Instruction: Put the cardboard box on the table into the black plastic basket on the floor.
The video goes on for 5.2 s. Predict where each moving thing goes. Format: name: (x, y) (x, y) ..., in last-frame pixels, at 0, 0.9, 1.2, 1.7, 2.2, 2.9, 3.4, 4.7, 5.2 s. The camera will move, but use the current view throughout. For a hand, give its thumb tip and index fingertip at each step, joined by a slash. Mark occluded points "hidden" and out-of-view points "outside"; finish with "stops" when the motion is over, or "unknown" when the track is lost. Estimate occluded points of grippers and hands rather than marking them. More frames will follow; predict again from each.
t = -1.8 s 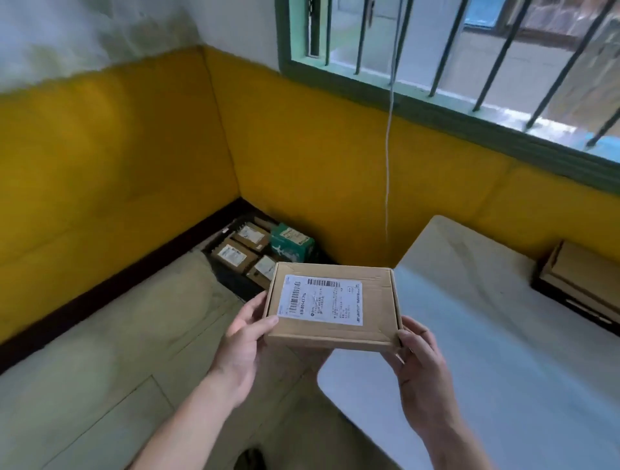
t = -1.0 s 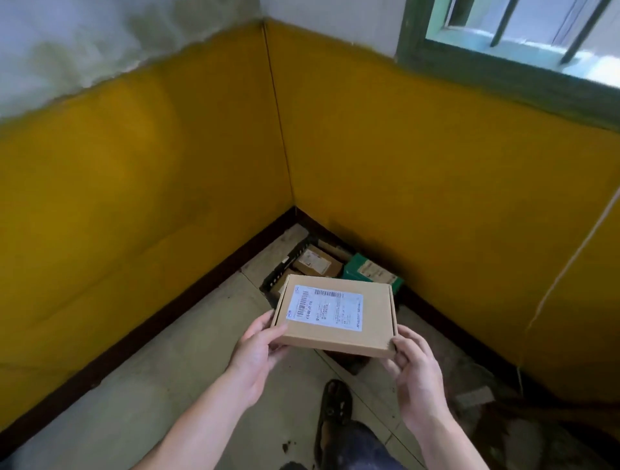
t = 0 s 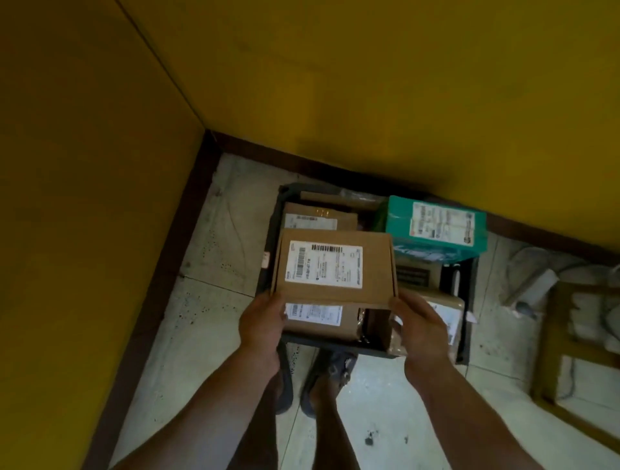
brown cardboard box with white label: (335, 267) (323, 239) stops
left hand: (286, 289)/(292, 293) (303, 267)/(307, 262) (342, 290)/(345, 282) outside unknown
right hand: (387, 297)/(390, 285) (363, 275)/(359, 266) (403, 305)/(397, 300) outside unknown

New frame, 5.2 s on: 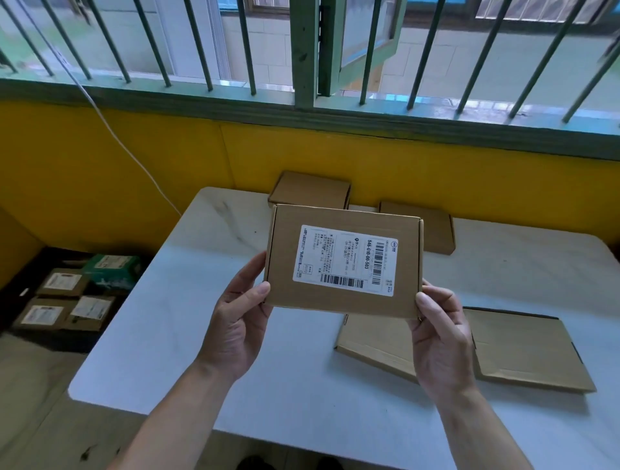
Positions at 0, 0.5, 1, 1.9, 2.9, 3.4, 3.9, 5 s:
brown cardboard box with white label: (345, 260) (212, 291) outside outside (55, 283) (63, 276) (62, 276) (68, 277)
left hand: (270, 287)/(273, 252) (124, 328)/(128, 302) outside outside (27, 282)/(34, 279) (34, 279)/(43, 275) (41, 288)/(48, 277) outside/(2, 265)
right hand: (417, 298)/(420, 291) (269, 293)/(266, 290) (25, 319)/(21, 323) (18, 260)/(21, 252) (54, 288)/(59, 286) (61, 281)/(61, 279) (59, 285)/(61, 281) (4, 270)/(16, 265)

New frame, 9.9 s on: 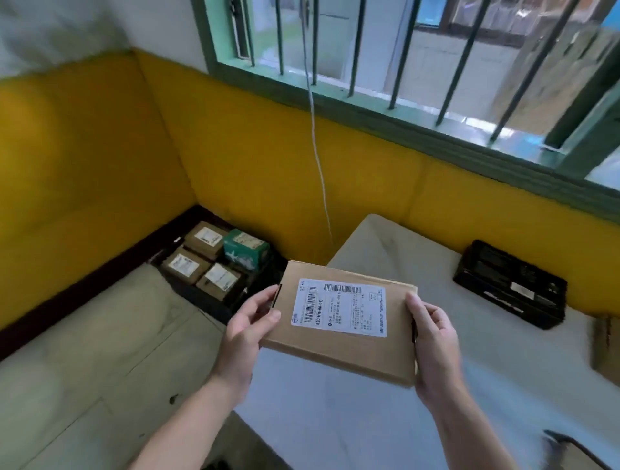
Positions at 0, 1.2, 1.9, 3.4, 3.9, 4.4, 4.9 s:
wide brown cardboard box with white label: (342, 320) (165, 241) (184, 261) hidden hidden hidden hidden
brown cardboard box with red-edged sticker: (576, 455) (576, 455) (576, 455) (576, 455) (576, 455) (576, 455) outside
left hand: (279, 312)/(279, 288) (120, 227)/(125, 223) (165, 246)/(171, 245) (174, 223)/(178, 225) (248, 395)/(255, 407) outside outside
right hand: (406, 296)/(400, 308) (178, 217)/(191, 215) (189, 252)/(188, 250) (163, 247)/(170, 242) outside/(260, 464) outside outside

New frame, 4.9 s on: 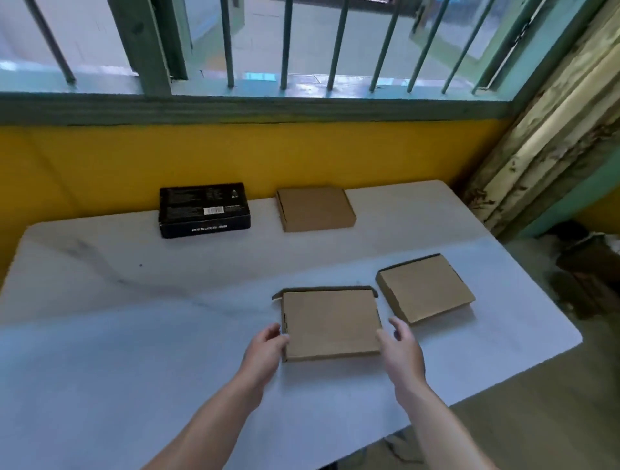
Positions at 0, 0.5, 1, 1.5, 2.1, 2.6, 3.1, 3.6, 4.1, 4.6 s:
brown cardboard box with red-edged sticker: (330, 323) (332, 303) (328, 309) (337, 279) (339, 279) (179, 394) outside outside outside outside
left hand: (287, 339)/(287, 326) (297, 312)/(301, 310) (268, 299)/(277, 297) (276, 301)/(266, 268) (273, 313)/(262, 274) outside/(22, 462) unknown
right hand: (381, 327)/(387, 315) (390, 296)/(382, 290) (399, 273)/(380, 280) (404, 261)/(399, 244) (412, 257)/(398, 236) (246, 335)/(238, 311) outside outside outside outside

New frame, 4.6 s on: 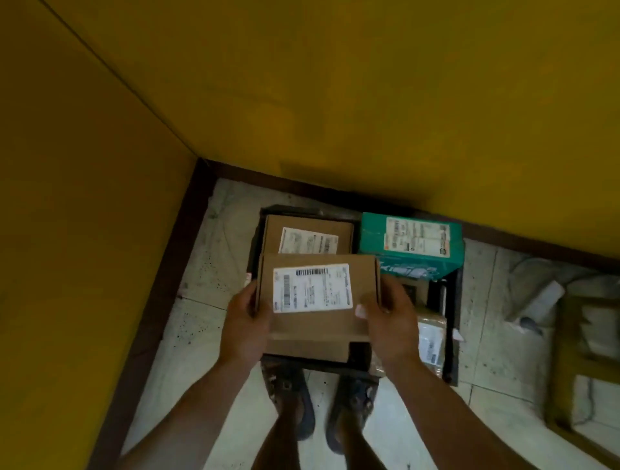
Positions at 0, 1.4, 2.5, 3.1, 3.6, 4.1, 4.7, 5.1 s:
brown cardboard box with red-edged sticker: (318, 296) (309, 245) stops
left hand: (272, 292)/(275, 280) (299, 301)/(299, 285) unknown
right hand: (363, 297)/(366, 276) (356, 324)/(348, 302) unknown

